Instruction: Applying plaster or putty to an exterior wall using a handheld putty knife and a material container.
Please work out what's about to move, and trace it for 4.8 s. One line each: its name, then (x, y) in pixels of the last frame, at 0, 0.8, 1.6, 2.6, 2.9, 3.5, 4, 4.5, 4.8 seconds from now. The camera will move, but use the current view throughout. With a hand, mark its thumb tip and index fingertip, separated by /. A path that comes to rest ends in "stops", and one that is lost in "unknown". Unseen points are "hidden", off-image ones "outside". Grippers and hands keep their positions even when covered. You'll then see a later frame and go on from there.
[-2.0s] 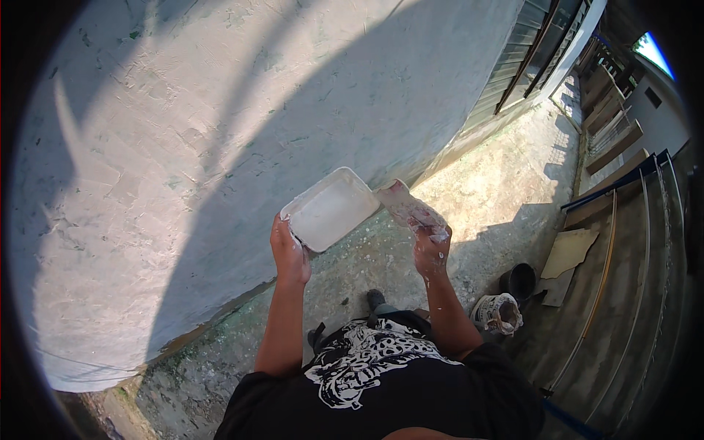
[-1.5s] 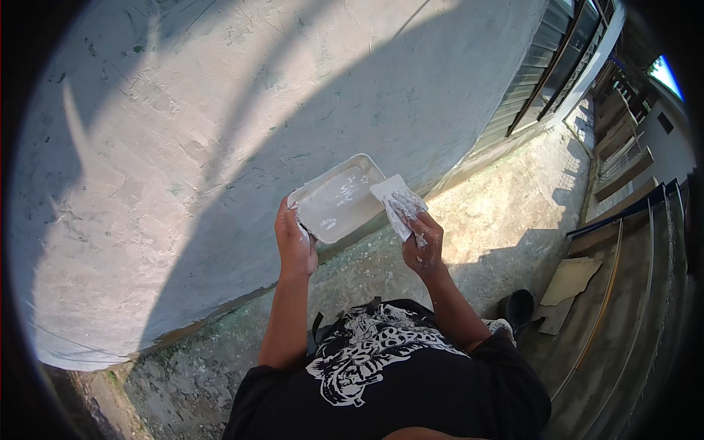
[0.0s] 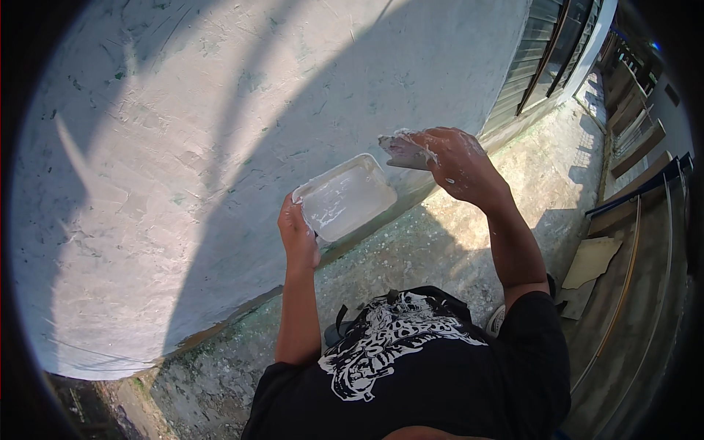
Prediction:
white rectangular plastic tray: (344, 198) (346, 196) (343, 198) (335, 198) (333, 201) (337, 194) (383, 187) (413, 179) (421, 182)
plaster-covered putty knife: (407, 152) (344, 200) (351, 209) (331, 203) (329, 187) (353, 197) (391, 204) (437, 183) (432, 193)
left hand: (297, 201)/(308, 189) (303, 201)/(319, 191) (300, 202)/(314, 192) (292, 210)/(304, 194) (293, 212)/(304, 194) (294, 205)/(308, 189) (340, 185)/(359, 175) (370, 172)/(387, 164) (381, 173)/(398, 167)
right hand: (434, 158)/(415, 134) (359, 215)/(344, 205) (388, 208)/(360, 199) (340, 214)/(326, 194) (341, 193)/(326, 180) (381, 197)/(358, 189) (415, 202)/(393, 190) (461, 181)/(443, 167) (461, 193)/(441, 178)

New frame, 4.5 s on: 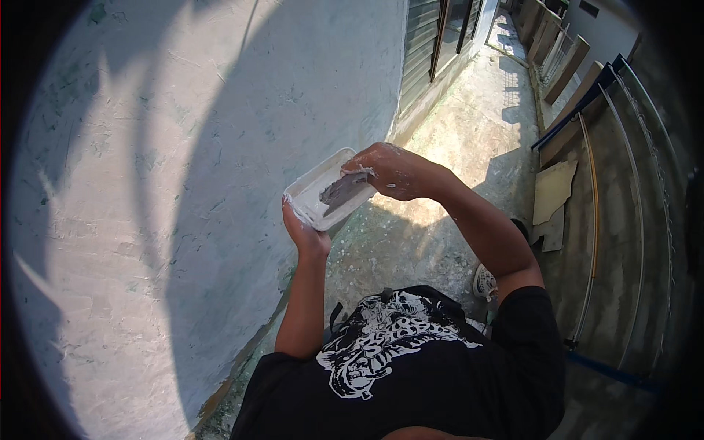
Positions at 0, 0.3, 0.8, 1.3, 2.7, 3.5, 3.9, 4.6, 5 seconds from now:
white rectangular plastic tray: (329, 189) (337, 189) (322, 186) (324, 186) (321, 178) (309, 180) (313, 177) (313, 197) (317, 202)
plaster-covered putty knife: (347, 188) (348, 198) (338, 199) (337, 205) (378, 185) (381, 167) (342, 200) (324, 158) (331, 183)
left hand: (285, 199)/(300, 185) (295, 195)/(311, 182) (282, 197)/(295, 184) (279, 198)/(293, 187) (276, 191)/(291, 176) (268, 196)/(280, 181) (275, 196)/(289, 181) (275, 209)/(284, 200) (279, 213)/(289, 206)
right hand: (370, 176)/(347, 170) (376, 187)/(351, 180) (361, 188)/(340, 182) (353, 212)/(335, 200) (385, 181)/(384, 168) (386, 191)/(392, 173) (352, 226)/(341, 212) (335, 164)/(322, 158) (341, 184)/(335, 171)

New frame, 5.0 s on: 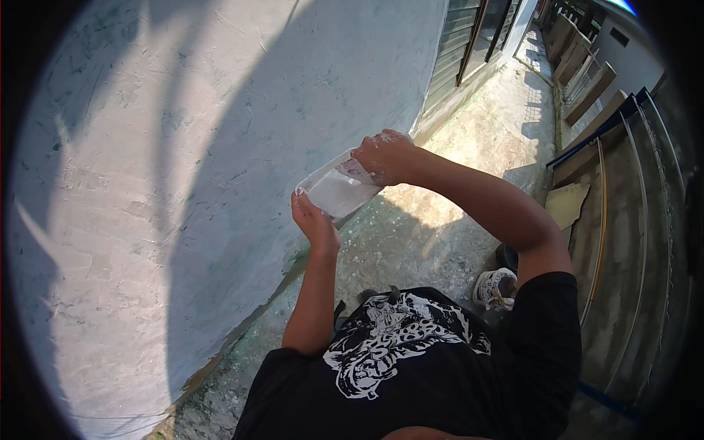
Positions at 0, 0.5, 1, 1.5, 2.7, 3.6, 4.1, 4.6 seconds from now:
white rectangular plastic tray: (340, 186) (343, 196) (356, 200) (353, 206) (340, 209) (308, 263) (298, 267) (303, 270)
plaster-covered putty knife: (357, 168) (343, 170) (350, 196) (369, 169) (397, 162) (362, 216) (322, 226) (351, 195)
left hand: (300, 192)/(311, 187) (305, 193)/(317, 186) (313, 190)/(328, 184) (312, 196)/(327, 191) (300, 218)/(309, 207) (288, 270)/(295, 265) (282, 275)/(286, 270) (288, 276)/(293, 270)
right hand: (367, 171)/(363, 158) (370, 163)/(350, 150) (367, 186)/(348, 171) (375, 158)/(369, 153) (407, 159)/(402, 156) (361, 222)/(364, 221) (326, 235)/(325, 231) (352, 206)/(353, 199)

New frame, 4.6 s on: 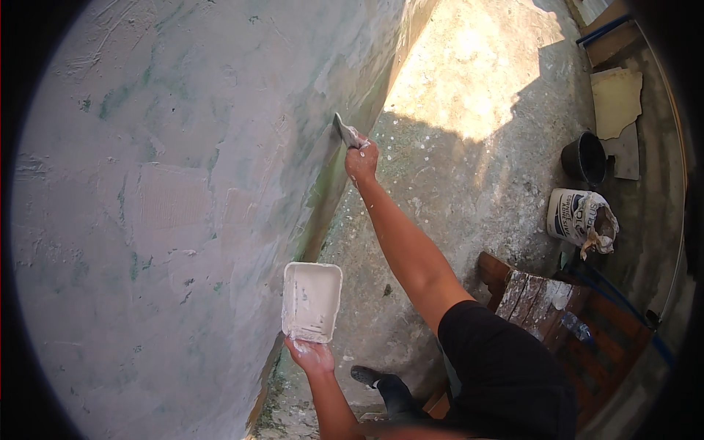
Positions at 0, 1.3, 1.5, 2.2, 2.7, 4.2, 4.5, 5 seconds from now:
white rectangular plastic tray: (311, 302) (317, 312) (306, 317) (303, 304) (300, 293) (314, 264) (335, 250) (334, 230)
plaster-covered putty knife: (348, 132) (326, 169) (324, 217) (323, 213) (323, 187) (345, 186) (392, 146) (354, 141)
right hand: (355, 151)/(352, 136) (329, 189)/(328, 182) (341, 225)/(337, 218) (339, 215)/(333, 203) (329, 202)/(327, 191) (352, 201)/(350, 194) (396, 148)/(395, 142) (361, 154)/(360, 144)

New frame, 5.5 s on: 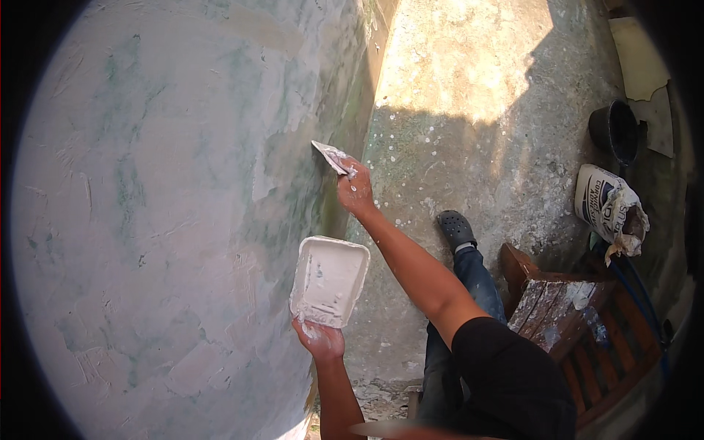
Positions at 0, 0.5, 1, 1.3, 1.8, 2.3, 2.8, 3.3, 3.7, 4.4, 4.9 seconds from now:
white rectangular plastic tray: (329, 282) (330, 271) (331, 256) (331, 270) (322, 266) (335, 270) (341, 286) (340, 270) (327, 250) (322, 210) (324, 236)
plaster-covered putty knife: (333, 157) (363, 125) (368, 126) (348, 136) (357, 145) (369, 143) (345, 196) (382, 110) (350, 156) (359, 140) (522, 127)
left hand: (293, 315)/(301, 291) (303, 300)/(309, 278) (302, 289)/(307, 267) (305, 299)/(309, 276) (297, 294)/(303, 273) (309, 297)/(315, 276) (312, 312)/(317, 294) (310, 298)/(317, 277) (295, 280)/(302, 260) (278, 246)/(287, 223) (247, 305)/(255, 256)
right hand: (340, 179)/(334, 167) (359, 140)/(358, 132) (370, 139)/(365, 129) (354, 149)/(352, 133) (359, 160)/(355, 150) (375, 157)/(373, 151) (357, 207)/(349, 192) (380, 121)/(381, 107) (359, 167)/(359, 164) (374, 144)/(364, 135) (536, 177)/(538, 129)

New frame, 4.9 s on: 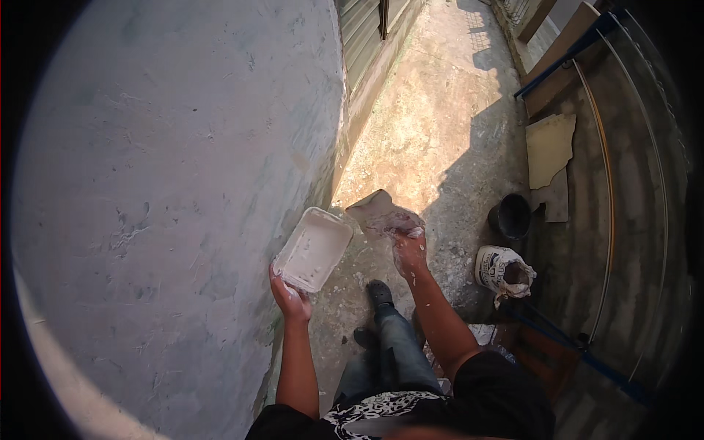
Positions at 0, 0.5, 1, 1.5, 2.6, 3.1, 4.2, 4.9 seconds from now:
white rectangular plastic tray: (313, 250) (289, 297) (263, 361) (291, 381) (286, 402) (276, 395) (295, 403) (302, 371)
plaster-covered putty knife: (384, 216) (383, 308) (366, 325) (393, 346) (290, 418) (300, 394) (294, 407) (368, 358)
left hand: (275, 272)/(279, 256) (245, 326)/(243, 301) (220, 382)/(212, 352) (236, 395)/(232, 367) (240, 406)/(246, 393) (236, 405)/(238, 389) (254, 406)/(262, 393) (255, 389)/(258, 368)
right hand: (388, 231)/(391, 216) (382, 313)/(368, 301) (390, 334)/(373, 315) (404, 343)/(390, 307) (304, 423)/(286, 417) (321, 402)/(293, 381) (301, 412)/(273, 391) (395, 370)/(378, 330)

